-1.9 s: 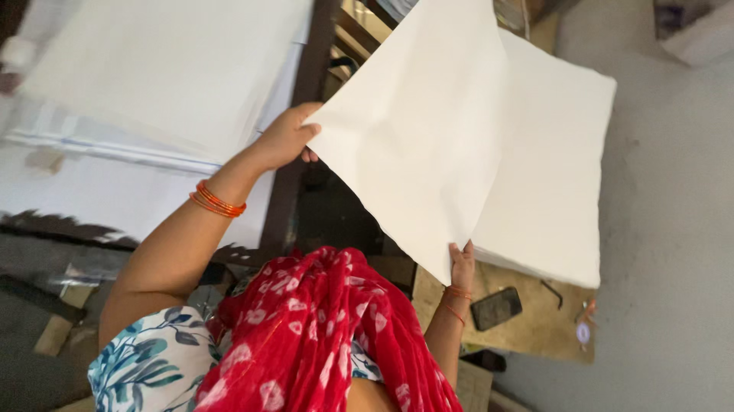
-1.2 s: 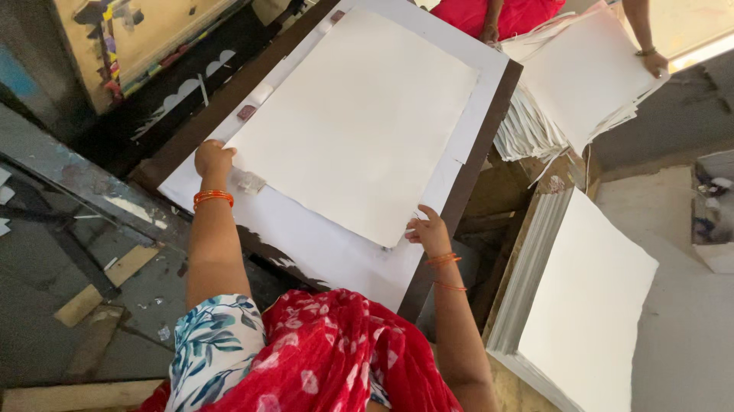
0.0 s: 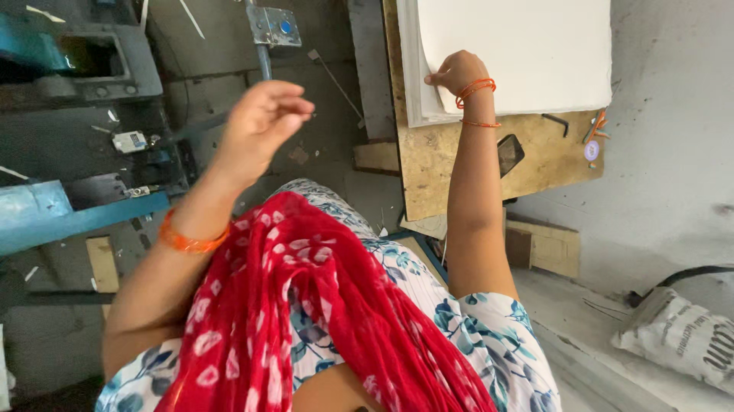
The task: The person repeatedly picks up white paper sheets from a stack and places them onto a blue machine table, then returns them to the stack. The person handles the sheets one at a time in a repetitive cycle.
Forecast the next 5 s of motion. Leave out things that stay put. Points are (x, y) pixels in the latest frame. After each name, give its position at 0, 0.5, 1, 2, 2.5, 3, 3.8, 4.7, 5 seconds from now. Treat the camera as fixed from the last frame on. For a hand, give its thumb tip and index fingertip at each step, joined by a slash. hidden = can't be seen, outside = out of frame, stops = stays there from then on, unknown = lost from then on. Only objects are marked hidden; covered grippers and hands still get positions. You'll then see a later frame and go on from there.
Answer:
white paper sheet: (516, 48) (530, 53) outside outside outside stops
white paper sheet: hidden hidden hidden (456, 5) (456, 5) outside (504, 50) outside outside
left hand: (299, 117)/(299, 88) (406, 103)/(410, 95) (415, 88)/(428, 77) outside outside outside (377, 102)/(383, 93) (398, 85)/(402, 94) (392, 77)/(399, 82)
right hand: (427, 82)/(441, 80) (419, 84)/(437, 84) (493, 72)/(505, 69) (162, 48)/(164, 25) (382, 29)/(386, 25) (425, 66)/(445, 68) (405, 85)/(418, 87) (390, 82)/(410, 91) (398, 103)/(410, 83)

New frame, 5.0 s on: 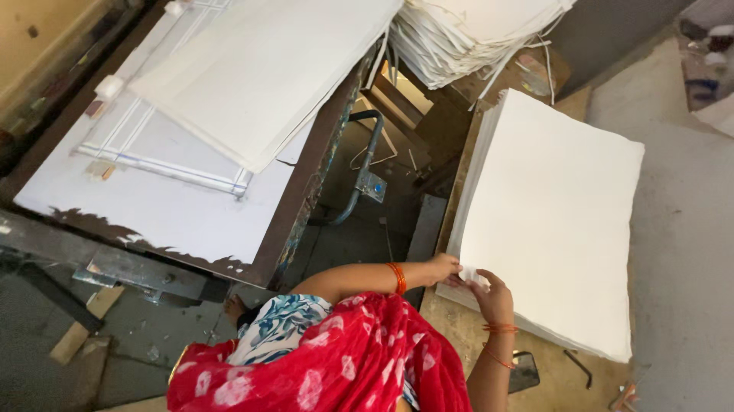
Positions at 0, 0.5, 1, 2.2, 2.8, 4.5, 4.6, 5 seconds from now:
white paper sheet: (553, 217) (568, 224) (567, 226) (486, 211) (366, 45) hidden hidden hidden
white paper sheet: hidden hidden hidden (583, 227) (583, 227) (557, 234) (551, 253) (550, 278)
left hand: (468, 262)/(471, 268) (465, 269)/(468, 271) (464, 271)/(469, 264) (403, 213)/(411, 193) (197, 97)/(202, 85) unknown
right hand: (469, 279)/(480, 271) (464, 293)/(478, 280) (466, 288)/(481, 280) (496, 307)/(504, 293) (432, 180)/(433, 167) (479, 268)/(490, 272) (480, 268)/(488, 273) (478, 264)/(485, 267)

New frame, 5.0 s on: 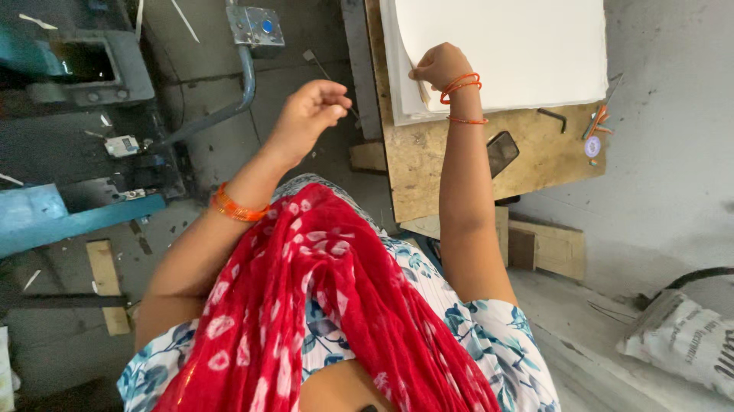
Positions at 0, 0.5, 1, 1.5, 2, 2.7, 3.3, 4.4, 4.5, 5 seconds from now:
white paper sheet: (505, 48) (504, 41) outside outside outside outside stops
left hand: (339, 109)/(343, 93) (401, 97)/(408, 88) (362, 87)/(370, 71) outside outside outside outside (363, 66)/(375, 51) (325, 56)/(339, 47) outside
right hand: (412, 75)/(421, 75) (400, 74)/(415, 72) (526, 97)/(547, 95) (363, 74)/(363, 52) (157, 49)/(150, 24) (400, 21)/(428, 16) (400, 44)/(418, 46) (509, 61)/(521, 58) (520, 97)/(540, 95) (362, 26)/outside

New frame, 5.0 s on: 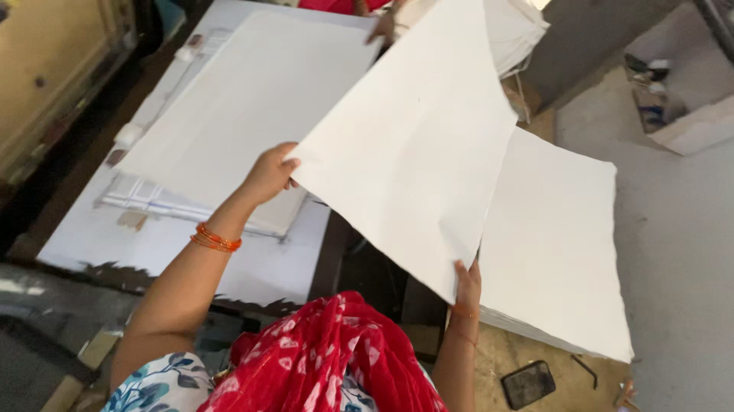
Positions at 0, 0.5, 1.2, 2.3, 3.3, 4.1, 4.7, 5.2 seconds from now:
white paper sheet: (415, 149) (245, 135) (200, 132) (200, 132) (200, 132) (200, 132) (200, 132) hidden
white paper sheet: (553, 240) (553, 240) (527, 220) (536, 289) (530, 231) (264, 118) (210, 141) (210, 141)
white paper sheet: hidden hidden hidden hidden hidden (504, 234) (504, 234) (558, 237)
left hand: (298, 160)/(304, 152) (146, 201)/(134, 203) (72, 164)/(7, 138) (456, 280)/(457, 278) (448, 276)/(451, 267) (139, 179)/(124, 179) (64, 153)/outside (265, 165)/(252, 148)
right hand: (457, 260)/(461, 247) (339, 213)/(343, 203) (450, 259)/(473, 256) (471, 273)/(479, 278) (569, 325)/(575, 327) (336, 194)/(335, 188) (423, 202)/(422, 199) (488, 279)/(505, 277)

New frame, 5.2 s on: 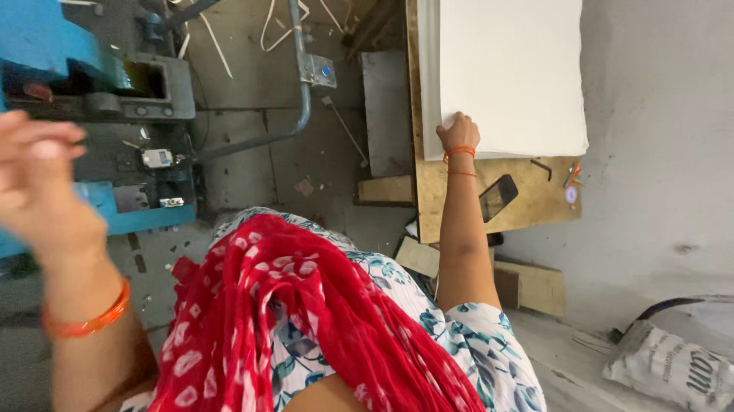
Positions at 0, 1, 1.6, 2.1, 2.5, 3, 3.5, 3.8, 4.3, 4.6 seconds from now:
white paper sheet: (510, 69) (511, 103) (393, 68) outside (48, 5) outside stops
white paper sheet: hidden hidden (498, 60) (498, 60) (498, 60) (498, 60) (503, 108) (507, 117) (502, 112) (504, 86)
left hand: (57, 131)/(9, 109) (426, 141)/(428, 130) (276, 101)/(286, 78) outside outside unknown
right hand: (438, 130)/(455, 124) (447, 122)/(446, 125) (451, 165)/(454, 148) (293, 53)/(290, 38) (282, 78)/(280, 66) (432, 108)/(450, 106) (430, 120)/(445, 116) (424, 123)/(440, 117) (420, 125)/(440, 119) (451, 103)/(446, 113)

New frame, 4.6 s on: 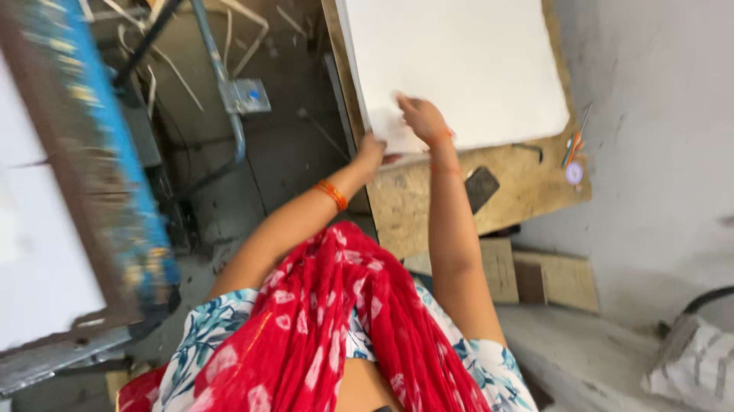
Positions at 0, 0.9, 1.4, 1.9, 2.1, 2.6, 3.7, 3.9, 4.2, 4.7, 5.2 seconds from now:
white paper sheet: (456, 69) outside (36, 63) hidden hidden hidden (9, 146) stops
white paper sheet: hidden (409, 46) (409, 46) (438, 6) (456, 32) (462, 91) (436, 38) (361, 34) (95, 45) outside outside
left hand: (385, 140)/(390, 129) outside outside outside (100, 302)/(91, 245) (367, 231)/(385, 218) (376, 125)/(383, 107) (273, 83)/(284, 61) outside outside outside
right hand: (401, 99)/(403, 110) (275, 101)/(271, 91) (203, 131)/(201, 122) (389, 102)/(412, 98) (400, 119)/(425, 114) (390, 125)/(418, 123) (432, 107)/(447, 107) (455, 136)/(465, 130) (342, 102)/(340, 82) (183, 109)/(182, 92) (190, 102)/(177, 80)

